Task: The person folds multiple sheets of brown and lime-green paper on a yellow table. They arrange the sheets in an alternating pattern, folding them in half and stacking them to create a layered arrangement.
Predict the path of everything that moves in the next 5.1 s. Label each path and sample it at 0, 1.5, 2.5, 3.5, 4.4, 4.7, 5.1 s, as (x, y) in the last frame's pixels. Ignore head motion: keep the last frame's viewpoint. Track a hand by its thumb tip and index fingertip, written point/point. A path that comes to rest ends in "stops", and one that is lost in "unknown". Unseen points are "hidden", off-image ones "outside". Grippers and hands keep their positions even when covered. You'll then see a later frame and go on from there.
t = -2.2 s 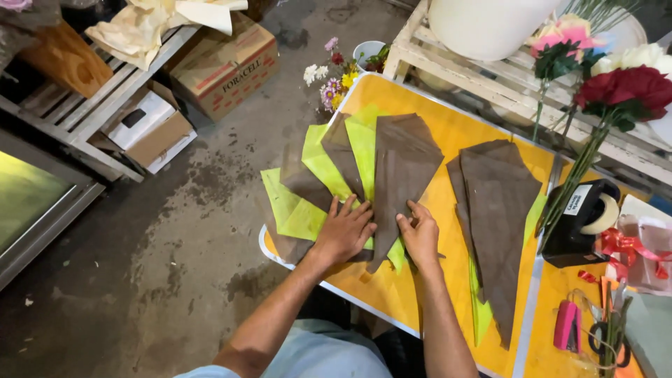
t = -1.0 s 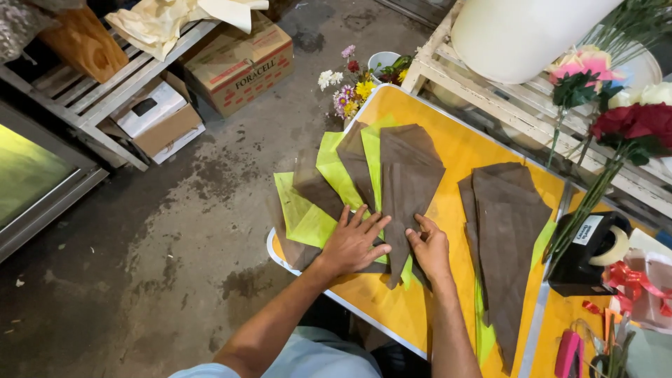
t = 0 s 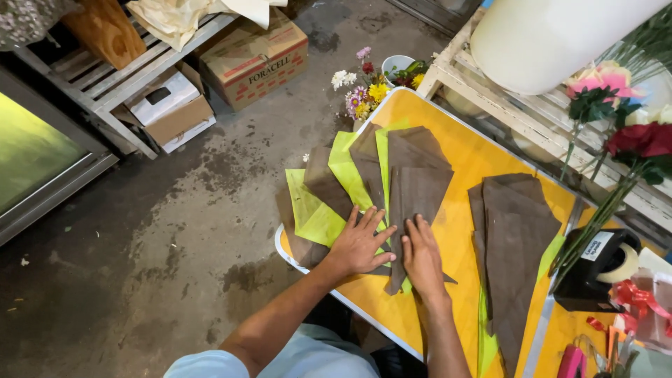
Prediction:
folded brown paper sheet: (417, 189) (418, 193) (416, 185) (409, 173) stops
folded brown paper sheet: (519, 244) (519, 244) (519, 244) (519, 244) (519, 244) (527, 251) (540, 240)
left hand: (395, 257)/(393, 228) (418, 213)/(424, 193) (417, 207)/(422, 189) (399, 264)/(402, 238) (506, 307)/(494, 295) (509, 303)/(493, 283) (486, 314)/(468, 292)
right hand: (405, 239)/(406, 221) (412, 284)/(409, 271) (393, 244)/(400, 226) (447, 264)/(460, 252) (510, 304)/(524, 298) (525, 311)/(529, 300) (569, 315)/(575, 301)

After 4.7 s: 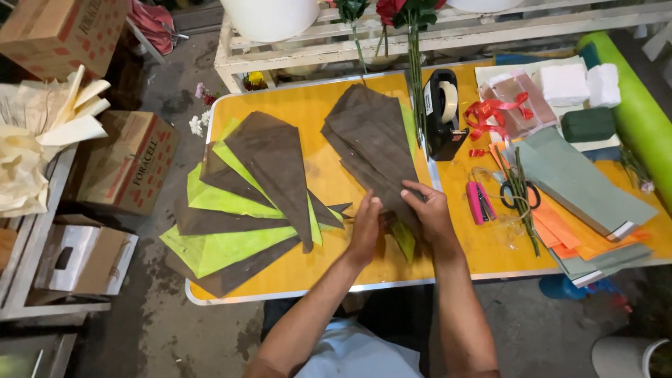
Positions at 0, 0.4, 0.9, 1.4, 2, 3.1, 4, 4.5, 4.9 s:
folded lime-green paper sheet: (404, 239) (404, 239) (416, 198) (395, 231) (285, 208) (216, 234) (274, 147) (283, 156) (278, 156)
folded brown paper sheet: (378, 145) (376, 131) (393, 147) (387, 171) (391, 149) (386, 136) stops
folded brown paper sheet: (354, 155) (349, 146) (366, 164) (356, 183) (360, 179) (252, 143) stops
left hand: (376, 196)/(370, 188) (380, 215)/(369, 208) (397, 190)/(392, 187) (374, 201)/(361, 184) (275, 229)/(268, 201) (194, 277)/(195, 249) (253, 190)/(232, 171) (287, 212)/(274, 189) (283, 211)/(275, 196)
right hand: (403, 190)/(404, 179) (425, 168)/(427, 154) (448, 202)/(449, 182) (421, 223)/(431, 201) (411, 205)/(419, 189) (266, 220)/(274, 200) (313, 159)/(313, 138) (309, 157)/(307, 138) (298, 154)/(296, 138)

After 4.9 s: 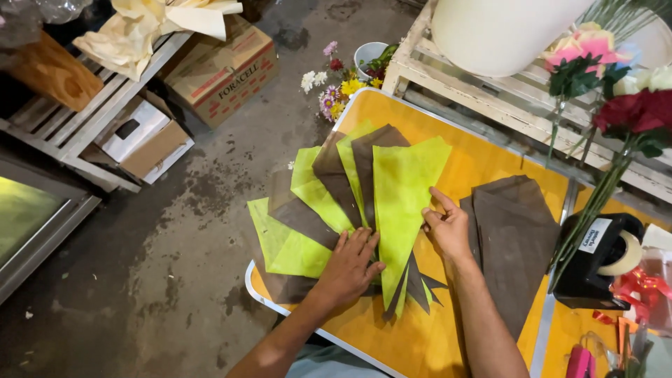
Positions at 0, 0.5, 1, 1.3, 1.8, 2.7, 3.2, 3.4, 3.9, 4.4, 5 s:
left hand: (384, 264)/(378, 235) (377, 264)/(378, 240) (376, 265)/(378, 241) (368, 257)/(371, 235) (389, 285)/(393, 258) (392, 281)/(393, 254) (389, 282)/(394, 255) (390, 282)/(396, 255) (397, 288)/(396, 257) (394, 292)/(394, 259) (391, 291)/(393, 256)
right hand: (425, 209)/(430, 188) (407, 241)/(412, 221) (406, 240)/(416, 219) (391, 250)/(407, 223) (417, 208)/(425, 192) (431, 126)/(426, 118) (429, 149)/(421, 133) (384, 187)/(390, 165) (386, 187)/(393, 167) (383, 186)/(393, 166) (374, 187)/(382, 167)

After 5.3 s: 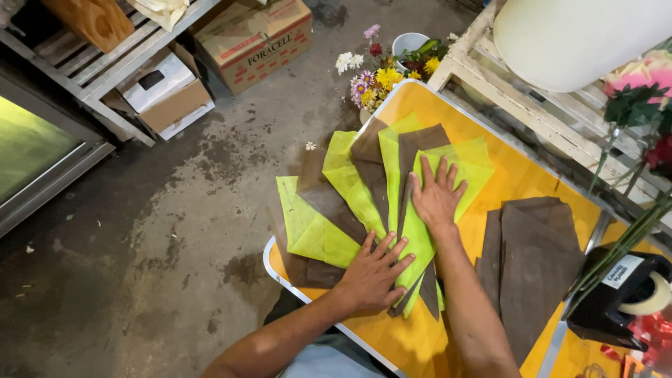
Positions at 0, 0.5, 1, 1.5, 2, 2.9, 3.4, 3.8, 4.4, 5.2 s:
folded lime-green paper sheet: (441, 200) (430, 205) (464, 221) stops
folded brown paper sheet: (540, 259) (540, 259) (540, 259) (540, 259) (531, 280) (505, 296) (554, 334) (543, 315) (497, 282) (457, 251)
left hand: (408, 290)/(414, 255) (409, 292)/(415, 257) (406, 292)/(417, 258) (404, 294)/(421, 259) (406, 288)/(415, 256) (408, 289)/(417, 258) (407, 290)/(420, 257) (413, 280)/(426, 260) (402, 289)/(414, 268) (401, 287)/(421, 273)
right hand: (412, 173)/(424, 156) (442, 144)/(453, 130) (445, 175)/(454, 161) (504, 317)/(535, 311) (526, 347)/(536, 336) (492, 345)/(497, 328) outside/(605, 377) (525, 370)/(547, 361) (484, 325)/(515, 320) (434, 281)/(457, 272)

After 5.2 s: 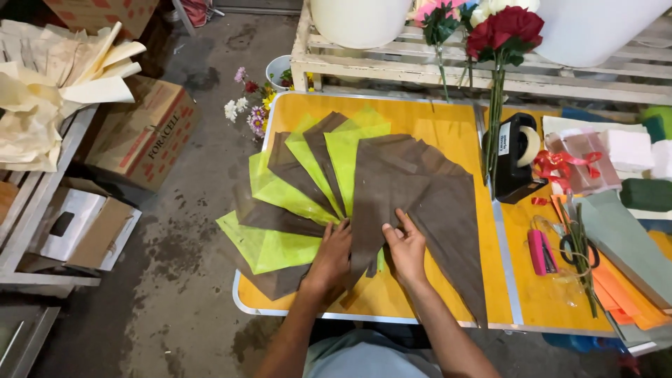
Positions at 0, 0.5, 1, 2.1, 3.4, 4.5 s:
folded brown paper sheet: (452, 215) (452, 215) (452, 215) (452, 215) (451, 193) (454, 143)
right hand: (384, 228)/(398, 210) (374, 230)/(392, 211) (371, 230)/(391, 209) (389, 220)/(393, 207) (425, 228)/(428, 209) (379, 199)/(381, 179)

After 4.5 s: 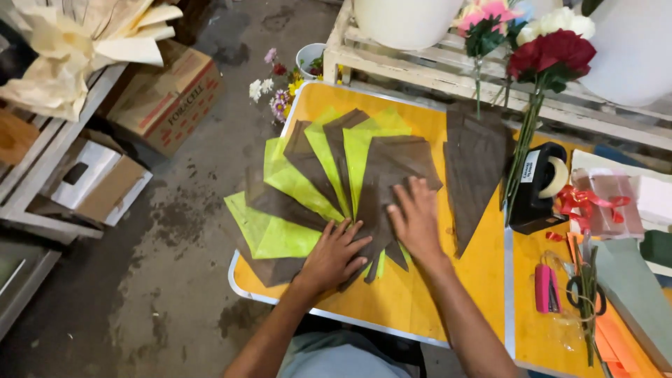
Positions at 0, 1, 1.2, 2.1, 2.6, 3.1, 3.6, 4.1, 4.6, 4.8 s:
fan of brown and lime-green paper sheets: (299, 191) (334, 183) (330, 183) (348, 188) (335, 187) stops
folded brown paper sheet: (336, 142) (369, 153) (370, 152) (380, 159) (377, 153) stops
folded lime-green paper sheet: (358, 152) (388, 163) (389, 162) (399, 174) stops
folded brown paper sheet: (397, 184) (414, 204) (420, 206) (423, 223) stops
left hand: (366, 261)/(372, 239) (362, 257)/(363, 234) (359, 257)/(361, 234) (321, 228)/(309, 208) (318, 241)/(306, 218) (319, 240)/(309, 216) (320, 241)/(309, 223) (279, 181)/(267, 181) (279, 170)/(267, 167) (282, 189)/(260, 182)
right hand: (389, 207)/(395, 187) (369, 233)/(381, 213) (363, 214)/(368, 193) (360, 224)/(366, 203) stops

